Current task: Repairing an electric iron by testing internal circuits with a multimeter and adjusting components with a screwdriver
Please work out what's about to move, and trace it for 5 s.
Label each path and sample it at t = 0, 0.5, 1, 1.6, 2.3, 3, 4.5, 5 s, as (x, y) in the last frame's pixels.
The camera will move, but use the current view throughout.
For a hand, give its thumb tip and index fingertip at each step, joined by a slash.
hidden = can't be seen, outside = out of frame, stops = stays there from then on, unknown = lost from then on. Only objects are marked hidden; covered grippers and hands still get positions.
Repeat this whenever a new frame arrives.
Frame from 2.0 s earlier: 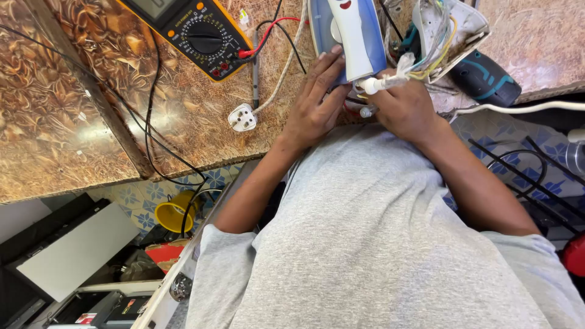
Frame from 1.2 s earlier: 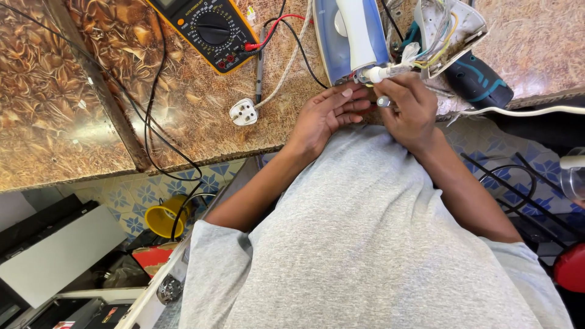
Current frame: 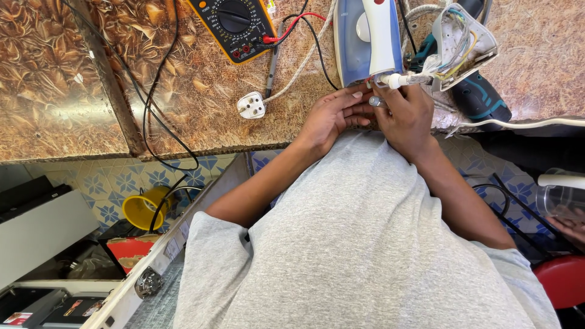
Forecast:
blue and white electric iron: (368, 38) (368, 39) (373, 36) (375, 33) (380, 25) (380, 21) (419, 113) (428, 146)
clear-handled tester screwdriver: (374, 101) (370, 102) (375, 111) (413, 113) (411, 99) (416, 93) (515, 160) (487, 215)
left hand: (359, 96)/(368, 87) (362, 101)/(369, 88) (366, 106)/(369, 93) (368, 93)/(378, 87) (371, 98)/(386, 95) (379, 86)/(381, 82) (406, 132)/(404, 108) (418, 183)/(430, 163)
right hand: (378, 92)/(377, 83) (374, 93)/(371, 84) (383, 98)/(380, 84) (402, 100)/(415, 88) (388, 99)/(387, 93) (391, 90)/(388, 88) (471, 156)/(451, 152) (459, 172)/(447, 164)

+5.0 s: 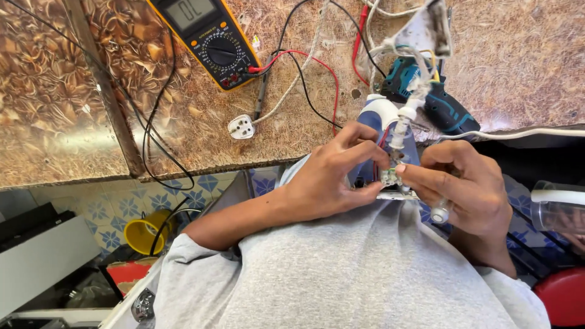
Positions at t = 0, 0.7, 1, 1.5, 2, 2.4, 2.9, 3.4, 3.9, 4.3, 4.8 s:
blue and white electric iron: (384, 151) (382, 148) (383, 145) (382, 143) (385, 145) (386, 145) (389, 143) (391, 133) stops
clear-handled tester screwdriver: (441, 210) (427, 195) (440, 191) (440, 190) (434, 193) (440, 182) (500, 191) (469, 177) (453, 180) (448, 180) (440, 176)
left hand: (379, 184)/(386, 166) (381, 186)/(384, 170) (383, 182)/(383, 168) (385, 178)/(382, 162) (388, 180)/(396, 146) (384, 179)/(396, 149) (389, 172)/(398, 140) (397, 159)/(403, 130) (397, 161)/(406, 134) stops
right hand: (415, 173)/(403, 166) (403, 172)/(392, 162) (393, 175)/(396, 154) (408, 155)/(407, 148) (411, 159)/(405, 147) (411, 158)/(404, 146) (523, 210)/(495, 186) (466, 192)/(488, 183) (459, 204)/(473, 202) (451, 205)/(463, 196) (457, 208)/(453, 189)

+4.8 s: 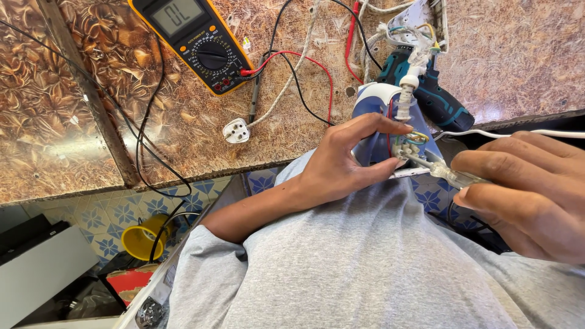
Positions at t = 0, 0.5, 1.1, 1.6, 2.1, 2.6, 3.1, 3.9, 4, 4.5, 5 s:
clear-handled tester screwdriver: (450, 175) (441, 167) (438, 167) (431, 170) (439, 173) (433, 170) (446, 173) (448, 179) (440, 173) (431, 168) (439, 170)
left hand: (400, 162)/(409, 132) (402, 157)/(408, 129) (402, 160)/(409, 133) (405, 165)/(414, 141) (405, 170)/(414, 142) (404, 165)/(413, 139) (404, 166)/(412, 140) (407, 164)/(417, 136) (410, 167)/(419, 140) stops
right hand: (468, 207)/(464, 188) (449, 196)/(450, 172) (422, 197)/(467, 165) (450, 179)/(449, 176) (421, 195)/(494, 189) (452, 188)/(444, 177) (430, 199)/(481, 173) (450, 193)/(443, 182) (448, 193)/(444, 181) (452, 190)/(443, 172) (441, 183)/(454, 151)

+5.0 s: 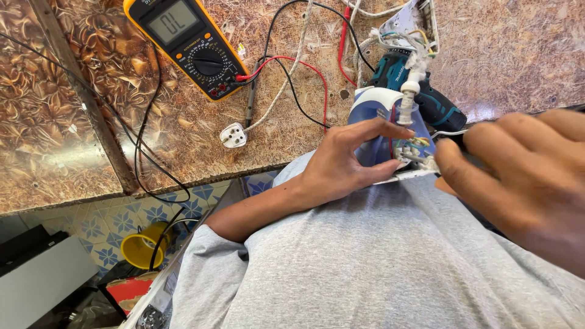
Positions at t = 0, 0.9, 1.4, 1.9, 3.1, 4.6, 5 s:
blue and white electric iron: (390, 135) (392, 138) (395, 147) (392, 147) (388, 146) (383, 137) (383, 139)
clear-handled tester screwdriver: (430, 164) (444, 181) (452, 187) (439, 192) (419, 185) (415, 172) (412, 170)
left hand: (401, 164)/(411, 139) (408, 173)/(429, 150) (410, 182)/(433, 162) (412, 188)/(436, 170) (391, 178)/(410, 156) (389, 165)/(409, 141) (396, 169)/(414, 146)
right hand: (432, 177)/(444, 145) (491, 196)/(451, 171) (454, 201)/(475, 192) (472, 212)/(451, 187) (452, 214)/(430, 189) (424, 192)/(419, 177) (435, 193)/(425, 176)

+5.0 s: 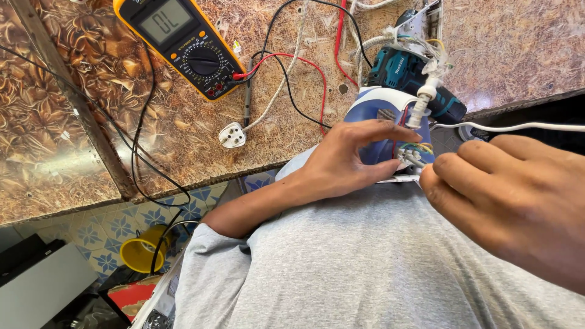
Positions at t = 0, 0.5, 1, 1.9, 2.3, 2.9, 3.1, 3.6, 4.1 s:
clear-handled tester screwdriver: (419, 165) (421, 164) (423, 163) (443, 170) (428, 172) (417, 165) (414, 163) (420, 166) (425, 168)
left hand: (401, 164)/(419, 141) (404, 166)/(421, 142) (405, 167)/(423, 144) (392, 169)/(404, 147) (390, 172)/(398, 149) (399, 165)/(411, 148) (409, 165)/(415, 149) (409, 168)/(426, 150) (413, 174)/(429, 159)
right hand: (442, 187)/(432, 171) (452, 195)/(432, 170) (478, 190)/(443, 178) (445, 175)/(500, 194) (466, 186)/(456, 184) (450, 185)/(450, 181) (453, 179)/(455, 187) (460, 180)/(466, 194) (460, 196)/(442, 168)

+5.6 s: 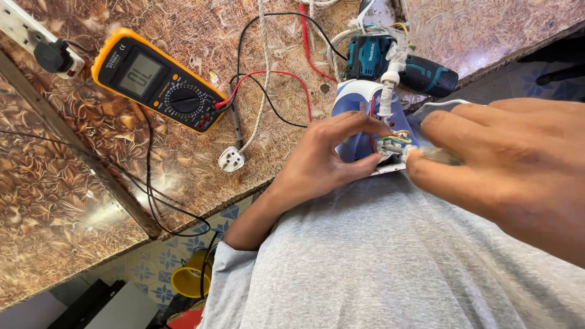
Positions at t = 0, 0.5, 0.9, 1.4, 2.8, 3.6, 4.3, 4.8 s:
blue and white electric iron: (370, 128) (372, 124) (372, 122) (371, 120) (375, 133) (370, 133) (344, 126) (361, 127)
clear-handled tester screwdriver: (428, 154) (427, 153) hidden hidden (476, 158) outside (450, 2) (450, 2)
left hand: (382, 156)/(389, 136) (383, 153)/(389, 132) (384, 150)/(389, 130) (385, 147)/(391, 127) (382, 156)/(381, 131) (368, 154)/(363, 126) (343, 146)/(338, 124) (372, 142)/(376, 127)
right hand: (460, 159)/(427, 164) (427, 177)/(415, 158) (418, 180)/(414, 166) (427, 182)/(405, 161) (470, 172)/(449, 136) outside outside (421, 119)/(390, 97)

